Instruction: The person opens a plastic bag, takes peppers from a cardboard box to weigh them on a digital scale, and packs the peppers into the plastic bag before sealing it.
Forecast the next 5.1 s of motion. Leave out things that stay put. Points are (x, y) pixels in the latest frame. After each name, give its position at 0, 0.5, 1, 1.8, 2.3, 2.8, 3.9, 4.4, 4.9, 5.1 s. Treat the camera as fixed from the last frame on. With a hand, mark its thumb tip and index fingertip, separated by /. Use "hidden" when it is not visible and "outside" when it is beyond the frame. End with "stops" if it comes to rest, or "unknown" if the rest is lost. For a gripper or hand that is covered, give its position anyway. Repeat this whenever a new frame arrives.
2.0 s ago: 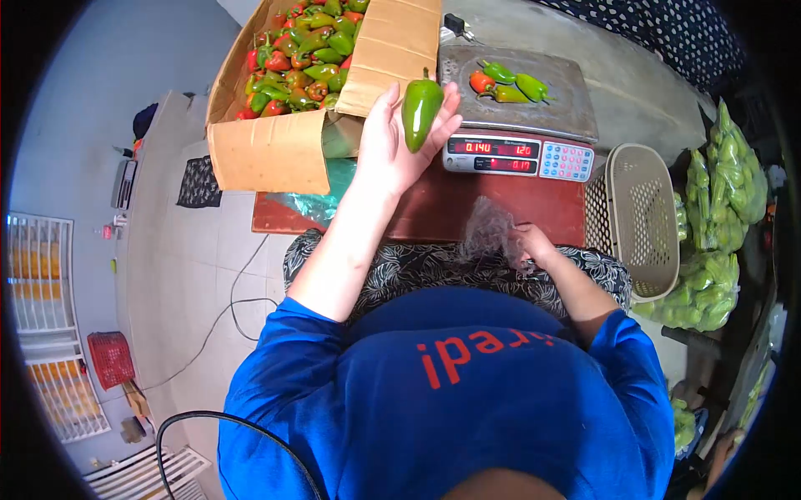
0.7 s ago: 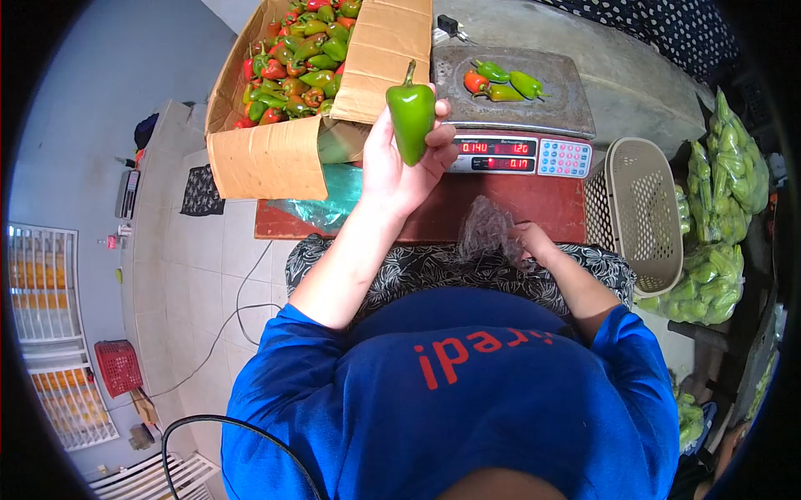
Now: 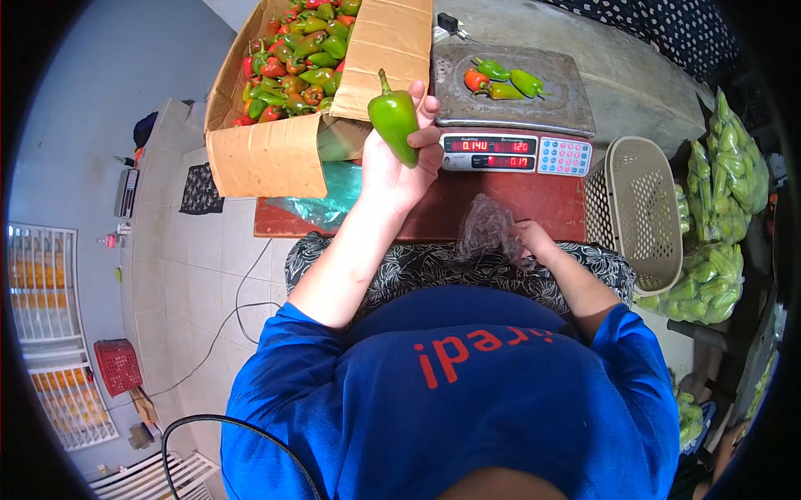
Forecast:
large green pepper: (394, 122) (392, 117) (448, 134) (465, 108) (473, 100) (473, 99) (478, 107) (470, 106) (462, 101) (462, 101)
round red pepper: (476, 80) (476, 80) (476, 80) (476, 80) (476, 80) (476, 80) (476, 80) (476, 80) (480, 69) (479, 58)
left hand: (391, 102)/(414, 86) (368, 90)/(412, 83) (433, 120)/(440, 104) (465, 121)/(463, 89) (464, 98)/(482, 82) (469, 106)/(477, 65) (476, 117)/(488, 96) (469, 111)/(479, 89) (491, 73)/(463, 57) (485, 64)/(466, 44)

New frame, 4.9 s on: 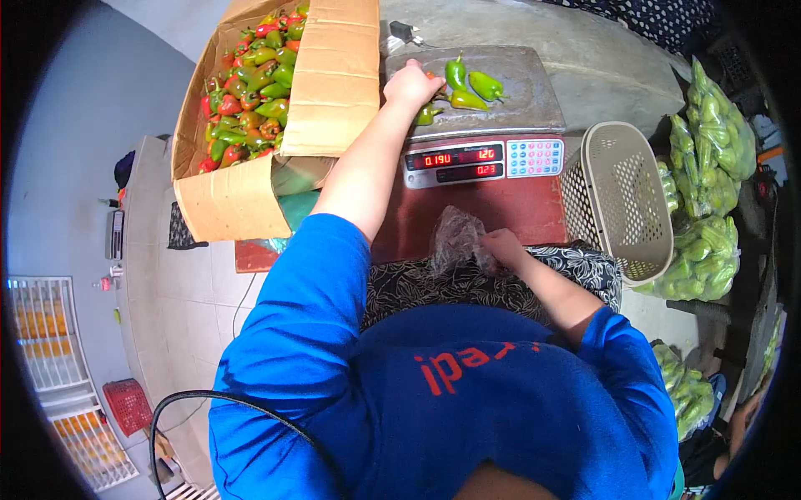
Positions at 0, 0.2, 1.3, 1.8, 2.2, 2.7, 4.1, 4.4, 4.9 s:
round red pepper: (433, 79) (430, 68) (418, 144) (390, 161) (386, 190) (364, 175) hidden hidden hidden
small yellow-orange pepper: hidden hidden hidden hidden hidden hidden (244, 93) (341, 50) (430, 84)
left hand: (445, 81)/(415, 67) (437, 73)/(416, 54) (421, 157)/(417, 122) (374, 148)/(401, 132) (369, 168)/(400, 170) (362, 175)/(362, 171) (248, 99)/(241, 86) (361, 81)/(352, 48) (422, 86)/(422, 73)

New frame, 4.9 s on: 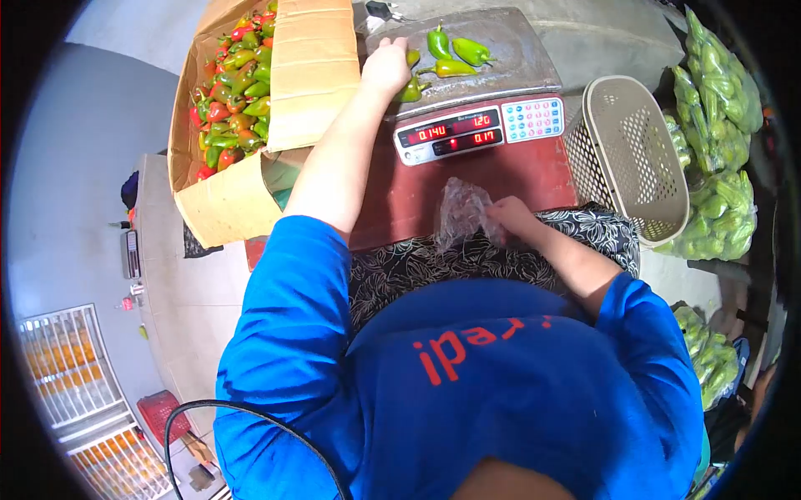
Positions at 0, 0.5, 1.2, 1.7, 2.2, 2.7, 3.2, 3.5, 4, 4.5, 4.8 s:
clear plastic bag: (464, 214) (466, 214) (466, 218) (465, 214) (466, 214) (466, 214) (465, 213) (464, 214) (463, 205) (442, 231) (445, 247)
left hand: (404, 60)/(402, 48) (375, 161)/(370, 137) (430, 150)/(435, 141) (456, 84)/(453, 56) (387, 60)/(387, 53) (382, 41)/(390, 30) (240, 119)/(230, 115) (264, 146)/(258, 136) (445, 250)/(440, 215) (432, 220)/(427, 191) (430, 215)/(416, 183)
right hand: (485, 210)/(488, 224) (484, 210)/(486, 217) (483, 210)/(486, 220) (482, 208)/(485, 217) (481, 208)/(483, 217) (482, 208)/(485, 219) (481, 209)/(481, 216) (483, 210)/(484, 220) (471, 203)/(464, 206) (458, 220)/(446, 212) (483, 199)/(480, 190)

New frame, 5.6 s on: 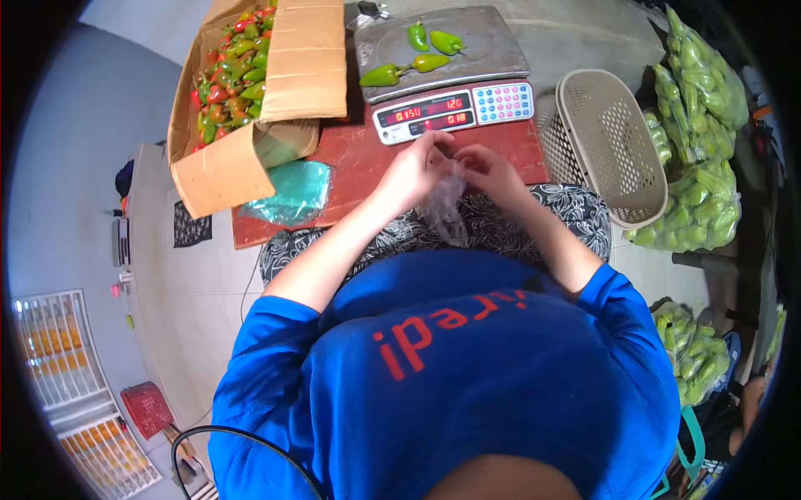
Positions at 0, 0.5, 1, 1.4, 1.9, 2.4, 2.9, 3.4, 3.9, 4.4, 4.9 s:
clear plastic bag: (444, 200) (459, 175) (452, 200) (439, 205) stops
large green pepper: (382, 76) (382, 76) (389, 77) (434, 56) (437, 74) (232, 55) hidden hidden hidden hidden hidden
slim yellow-green pepper: (429, 62) (429, 62) (429, 62) (377, 51) (307, 43) (241, 44) hidden hidden hidden hidden hidden
red and green pepper: hidden hidden hidden hidden hidden hidden hidden hidden hidden (217, 69) (418, 57)
left hand: (445, 168)/(449, 141) (439, 142)/(443, 127) (399, 83)/(387, 49) (443, 66)/(432, 30) (438, 82)/(436, 44) (250, 56)/(217, 42) (211, 106)/(202, 103) (212, 126)/(204, 116) (223, 133)/(222, 120) (211, 77)/(206, 64) (411, 62)/(406, 45)
right hand: (462, 171)/(458, 166) (480, 142)/(476, 142) (468, 182)/(466, 183) (460, 165)/(461, 158) (456, 161)/(458, 152) (451, 184)/(452, 172) stops

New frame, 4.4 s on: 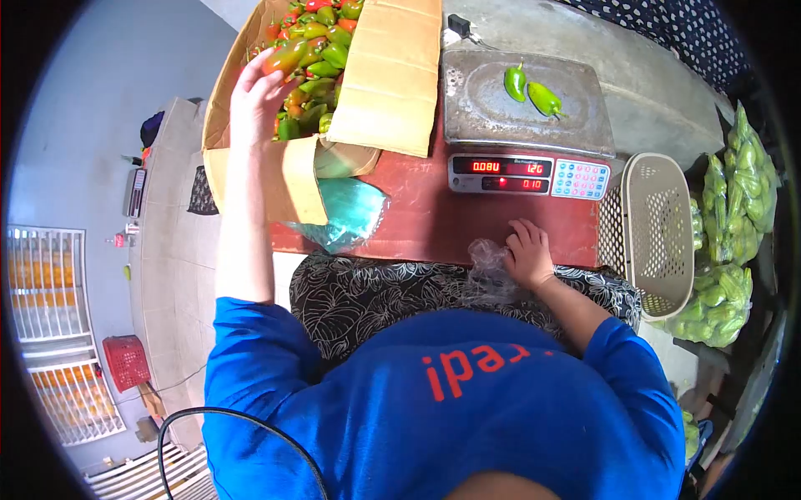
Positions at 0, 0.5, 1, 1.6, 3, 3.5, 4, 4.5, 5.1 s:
red and green pepper: (284, 57) (516, 110) stops
left hand: (276, 70)/(272, 49) (515, 120)/(513, 97) (509, 113)/(511, 92) (265, 77)/(253, 76) (275, 104)/(274, 91) (277, 104)/(275, 94) (273, 105)/(270, 97) (285, 102)/(275, 88) (290, 106)/(272, 92)

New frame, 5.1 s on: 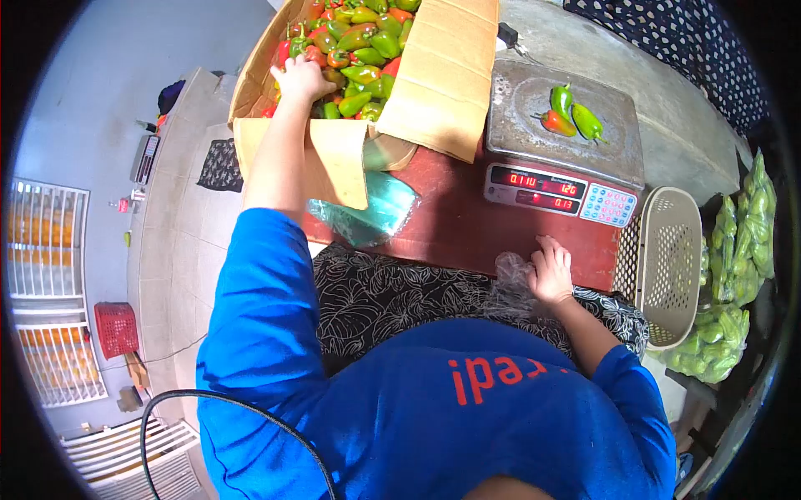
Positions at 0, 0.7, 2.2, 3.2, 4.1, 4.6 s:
clear plastic bag: (511, 285) (511, 285) (511, 285) (576, 270) (546, 266) (566, 227)
left hand: (331, 88)/(312, 71) (330, 91)/(318, 72) (546, 139)/(530, 111) (555, 339)/(597, 307) (526, 248)/(548, 253) (550, 115)/(552, 97)
right hand: (534, 269)/(536, 258) (532, 269)/(536, 257) (536, 271)/(540, 257) (602, 252)/(587, 243) (587, 266)/(595, 251) (594, 265)/(592, 243)

